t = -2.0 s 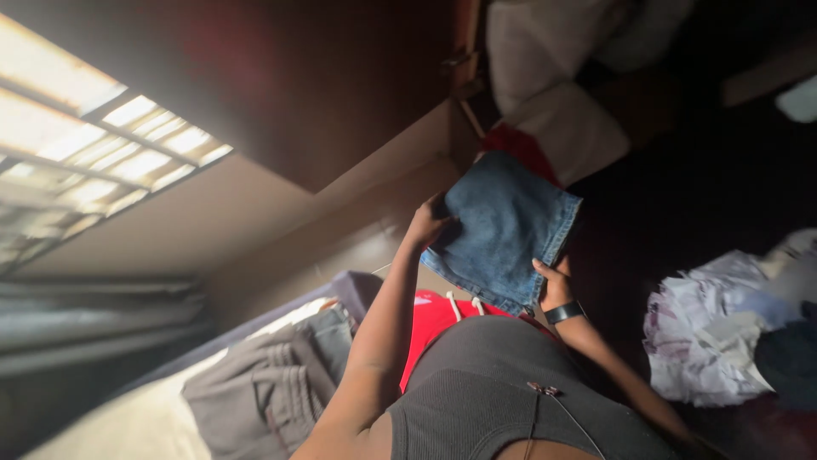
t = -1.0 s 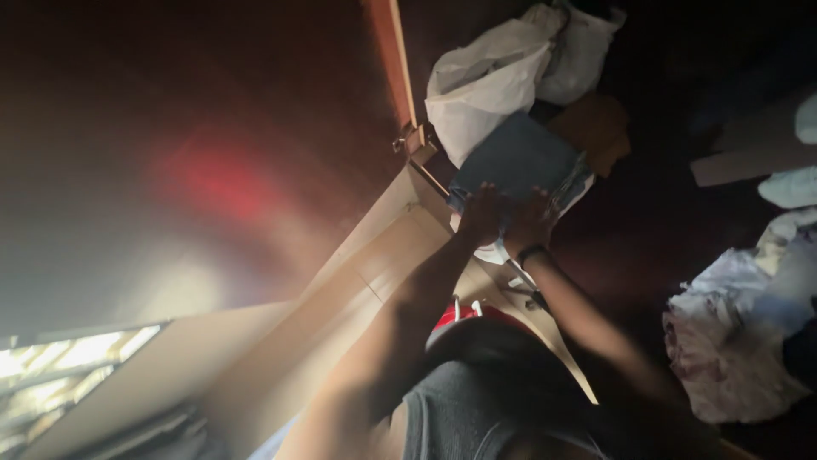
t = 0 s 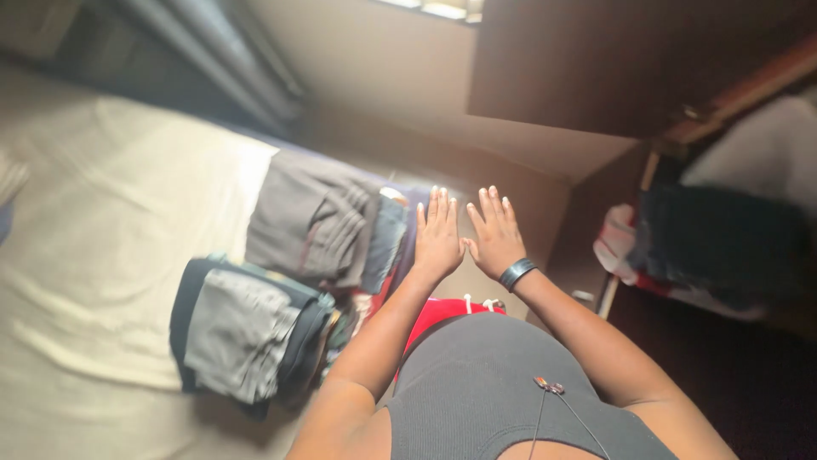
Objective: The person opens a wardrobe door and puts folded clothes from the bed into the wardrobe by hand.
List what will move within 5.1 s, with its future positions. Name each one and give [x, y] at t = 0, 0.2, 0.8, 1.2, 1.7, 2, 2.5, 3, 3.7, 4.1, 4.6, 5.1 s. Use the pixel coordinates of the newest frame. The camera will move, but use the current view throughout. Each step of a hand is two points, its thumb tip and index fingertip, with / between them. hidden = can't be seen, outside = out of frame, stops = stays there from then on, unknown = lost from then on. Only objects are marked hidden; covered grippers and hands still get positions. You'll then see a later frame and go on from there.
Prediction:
folded grey sweatpants: [313, 217] [313, 217] [313, 217] [342, 234] [329, 244] [313, 257] [367, 270] [478, 268] [625, 311] [670, 305] [648, 272] [679, 334]
left hand: [464, 240]/[451, 200] [403, 271]/[379, 233] [299, 269]/[264, 245] [303, 256]/[260, 234] [267, 266]/[273, 246] [241, 294]/[257, 255] [276, 306]/[308, 259] [423, 268]/[443, 242] [651, 268]/[637, 256] [725, 268]/[719, 233] [638, 298]/[657, 272] [565, 289]/[564, 252]
right hand: [467, 241]/[471, 206] [406, 264]/[405, 232] [336, 280]/[359, 239] [349, 269]/[379, 245] [351, 268]/[375, 251] [349, 270]/[358, 254] [416, 284]/[387, 286] [530, 298]/[507, 284] [687, 339]/[667, 323] [719, 331]/[703, 316] [643, 299]/[682, 290] [569, 289]/[580, 261]

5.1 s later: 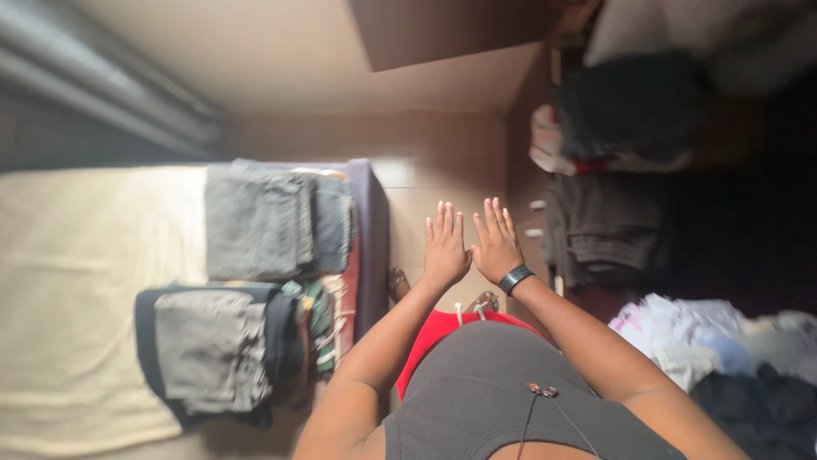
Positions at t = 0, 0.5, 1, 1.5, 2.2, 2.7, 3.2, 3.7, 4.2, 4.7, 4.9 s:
folded faded grey jeans: [258, 221] [258, 221] [258, 221] [211, 303] [156, 348] [178, 379] [316, 319] [425, 236] [520, 184] [564, 147] [572, 148]
left hand: [471, 251]/[459, 213] [334, 307]/[305, 282] [234, 302]/[188, 289] [223, 291]/[197, 291] [176, 328]/[193, 299] [192, 339]/[211, 309] [314, 273]/[314, 257] [404, 225]/[389, 207] [492, 189]/[464, 168] [552, 195]/[545, 155] [551, 202]/[552, 173]
right hand: [475, 249]/[477, 217] [335, 303]/[324, 279] [272, 288]/[299, 253] [283, 276]/[312, 260] [285, 284]/[278, 287] [340, 290]/[307, 289] [401, 292]/[401, 267] [479, 240]/[476, 226] [555, 194]/[585, 181] [589, 169]/[614, 145] [545, 199]/[566, 173]

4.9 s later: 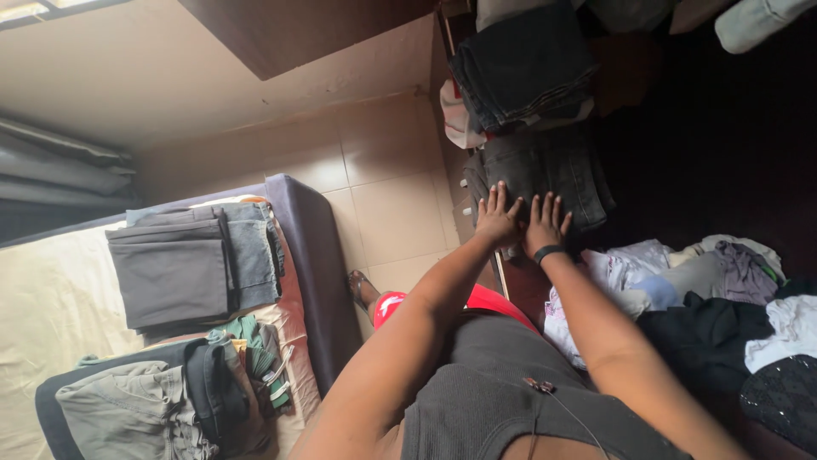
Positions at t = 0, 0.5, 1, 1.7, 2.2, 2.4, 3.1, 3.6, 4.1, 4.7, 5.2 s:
folded faded grey jeans: [539, 176] [519, 341] [519, 341] [519, 341] [519, 341] [519, 341] [519, 341] [519, 341] [519, 341] [519, 341] hidden
folded charcoal trousers: [170, 271] [170, 271] [170, 271] [170, 271] [228, 335] [234, 337] [223, 358] [286, 327] [362, 275] [448, 218] [525, 176]
left hand: [525, 225]/[522, 193] [478, 262]/[466, 230] [355, 317]/[329, 295] [210, 369]/[167, 360] [171, 361]/[141, 358] [180, 367]/[168, 360] [127, 427]/[144, 401] [210, 369]/[216, 341] [297, 307]/[297, 280] [396, 228]/[396, 214] [482, 193]/[475, 177]
right hand: [519, 221]/[537, 191] [500, 248]/[516, 219] [359, 320]/[358, 290] [241, 356]/[247, 322] [251, 340]/[271, 309] [253, 339]/[272, 310] [252, 346]/[250, 349] [299, 339]/[298, 309] [386, 278]/[387, 254] [473, 218]/[476, 194] [559, 161]/[576, 136]

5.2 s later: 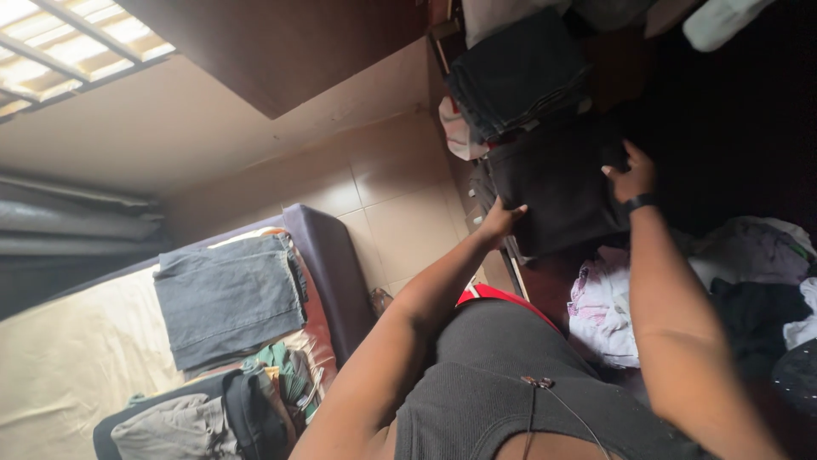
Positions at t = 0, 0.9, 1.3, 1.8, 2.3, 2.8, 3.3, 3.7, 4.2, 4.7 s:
folded charcoal trousers: [562, 185] [586, 229] stops
folded blue-grey jeans: [230, 302] [230, 302] [230, 302] [230, 302] [230, 302] [230, 302] [263, 332] [254, 340] [327, 309] [377, 285]
left hand: [526, 207]/[516, 191] [480, 247]/[473, 211] [404, 289]/[385, 264] [313, 359]/[278, 343] [225, 363]/[191, 357] [218, 363]/[177, 363] [209, 371]/[199, 364] [168, 422]/[168, 395] [229, 378]/[245, 347] [312, 323]/[322, 300]
right hand: [603, 169]/[617, 143] [496, 239]/[500, 209] [405, 285]/[394, 258] [320, 351]/[303, 330] [280, 356]/[271, 327] [274, 358]/[263, 322] [279, 348]/[271, 316] [282, 322]/[295, 298] [362, 293]/[352, 293] [420, 295]/[410, 275]

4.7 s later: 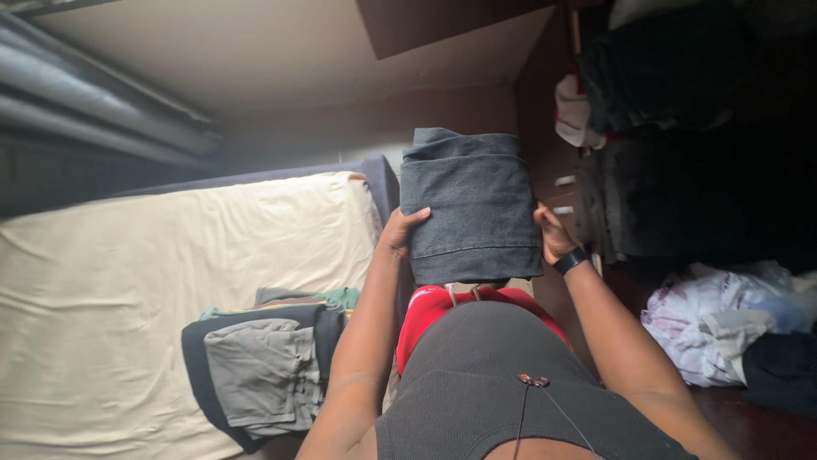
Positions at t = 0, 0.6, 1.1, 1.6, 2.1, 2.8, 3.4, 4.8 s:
folded blue-grey jeans: [470, 208] [592, 181] [650, 164] [661, 156] [676, 181] stops
folded light grey shorts: [262, 374] [262, 374] [262, 374] [262, 374] [262, 374] [262, 374] [262, 374] [295, 376]
left hand: [427, 213]/[429, 201] [551, 179]/[545, 170] [629, 166]/[602, 152] [640, 165]/[647, 124] [588, 180]/[590, 138] [407, 242]/[378, 213] [322, 341]/[291, 322] [298, 393]/[291, 401]
right hand: [543, 209]/[519, 197] [659, 177]/[671, 149] [717, 148]/[753, 128] [631, 172]/[658, 142] [598, 177]/[619, 148] [412, 236]/[402, 209] [328, 339]/[302, 323] [306, 366]/[303, 339]

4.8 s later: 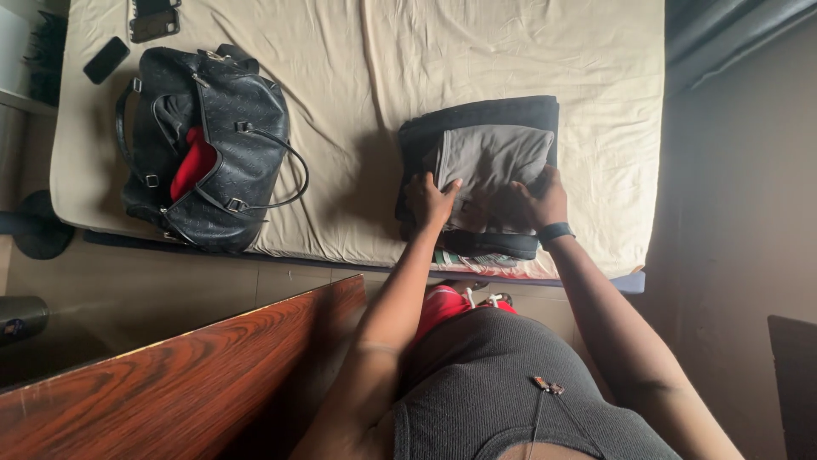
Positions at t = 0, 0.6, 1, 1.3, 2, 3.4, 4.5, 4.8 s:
folded light grey shorts: [495, 176] [502, 195] [558, 212] [659, 262] [782, 439] outside hidden hidden
left hand: [460, 184]/[428, 175] [446, 179]/[468, 183] [500, 214]/[502, 192] [598, 237]/[604, 206] [740, 383]/[722, 379] [720, 409]/[755, 384] [508, 277]/[484, 245] [512, 285]/[488, 248]
right hand: [516, 185]/[544, 170] [534, 195]/[535, 170] [601, 230]/[602, 198] [680, 285]/[695, 259] [760, 454]/[768, 442] [748, 425]/[783, 421] [539, 294]/[544, 271] [546, 268]/[561, 241]

